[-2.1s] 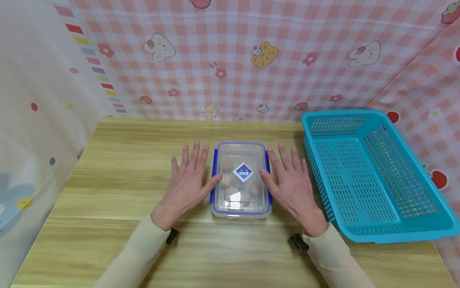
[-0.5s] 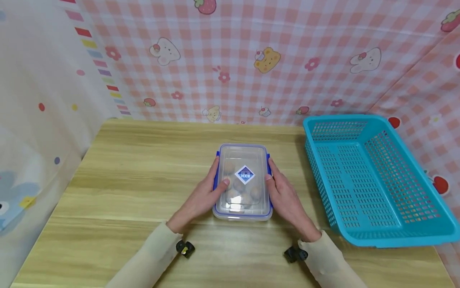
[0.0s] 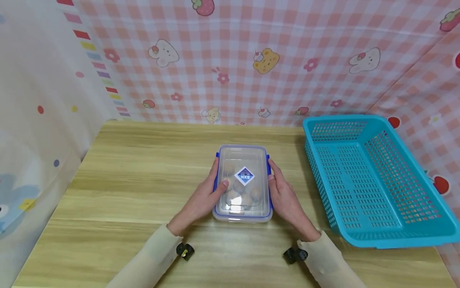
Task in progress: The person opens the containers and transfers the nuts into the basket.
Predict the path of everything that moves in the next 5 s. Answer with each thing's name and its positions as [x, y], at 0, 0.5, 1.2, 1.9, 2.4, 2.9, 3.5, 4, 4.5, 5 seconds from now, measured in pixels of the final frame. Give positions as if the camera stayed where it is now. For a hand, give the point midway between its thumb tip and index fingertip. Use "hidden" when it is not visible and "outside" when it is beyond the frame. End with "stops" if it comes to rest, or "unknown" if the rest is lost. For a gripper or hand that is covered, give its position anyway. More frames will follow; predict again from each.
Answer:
right hand: [266, 165] [267, 166] [270, 166] [276, 169] [272, 168] [258, 174] [248, 178] stops

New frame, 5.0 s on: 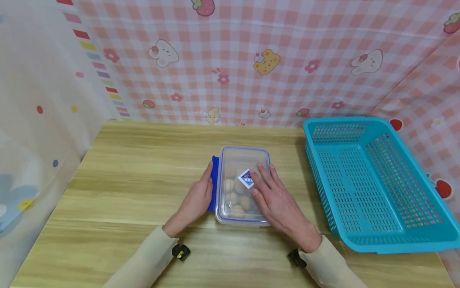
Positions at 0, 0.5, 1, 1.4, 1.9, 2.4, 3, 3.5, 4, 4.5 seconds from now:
clear plastic lid with blue seal: [244, 184] [244, 184] [244, 184] [244, 184] [244, 184] [243, 186] [243, 185] [244, 184] [244, 181] [243, 174]
left hand: [212, 168] [208, 168] [209, 169] [212, 169] [218, 173] [219, 177] [219, 181] [219, 181] [218, 179] [215, 172]
right hand: [250, 179] [247, 179] [249, 177] [255, 174] [267, 171] [265, 178] [264, 183] [264, 183] [266, 180] [267, 175]

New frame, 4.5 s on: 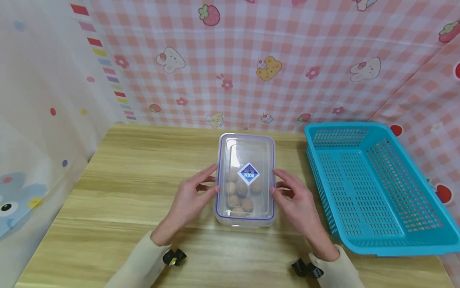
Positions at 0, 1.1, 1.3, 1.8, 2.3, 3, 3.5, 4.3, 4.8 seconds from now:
clear plastic lid with blue seal: [246, 177] [250, 163] [251, 162] [250, 164] [245, 174] [245, 172] [244, 166] [223, 167] [201, 169]
left hand: [218, 175] [218, 161] [219, 162] [219, 166] [216, 167] [215, 165] [212, 166] [192, 163] [172, 166]
right hand: [269, 178] [275, 168] [275, 168] [274, 174] [273, 175] [272, 174] [274, 168] [252, 166] [230, 166]

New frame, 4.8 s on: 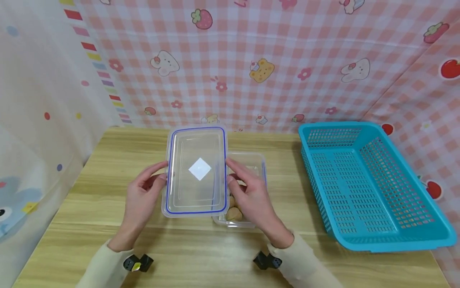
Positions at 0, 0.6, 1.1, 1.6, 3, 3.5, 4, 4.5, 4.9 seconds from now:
clear plastic lid with blue seal: [196, 170] [176, 177] [164, 180] [160, 187] [158, 195] stops
left hand: [168, 168] [151, 173] [141, 175] [139, 180] [138, 186] [140, 185] [150, 179] [170, 178] [188, 182]
right hand: [226, 168] [205, 175] [192, 178] [187, 185] [182, 194] [180, 196] [180, 197] [192, 202] [210, 201]

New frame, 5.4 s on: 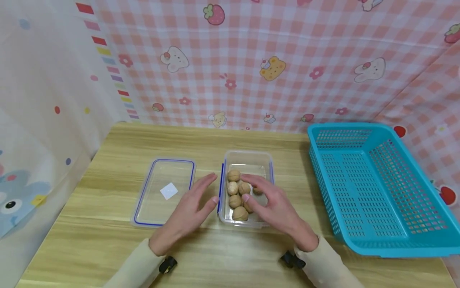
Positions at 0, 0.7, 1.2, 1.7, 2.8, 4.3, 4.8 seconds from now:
walnut: [234, 176] [234, 176] [234, 176] [234, 176] [235, 179] [249, 176] [260, 175]
left hand: [217, 184] [227, 188] stops
right hand: [240, 185] [238, 175] [232, 172] [229, 174] [231, 179] [245, 175] [257, 174]

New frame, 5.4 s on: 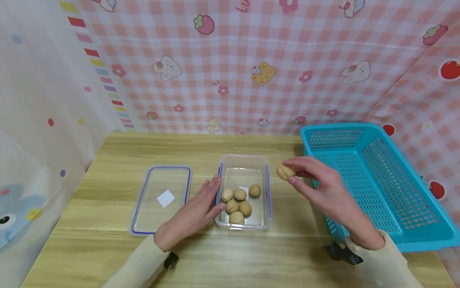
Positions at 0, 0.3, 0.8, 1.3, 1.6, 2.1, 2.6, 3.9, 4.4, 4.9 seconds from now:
walnut: [285, 171] [307, 160] [326, 150] [330, 148] [331, 149] [328, 151] [325, 156] [325, 162] stops
right hand: [283, 171] [303, 161] [321, 151] [325, 147] [325, 148] [321, 149] [317, 153] [320, 157] [328, 144] [327, 146]

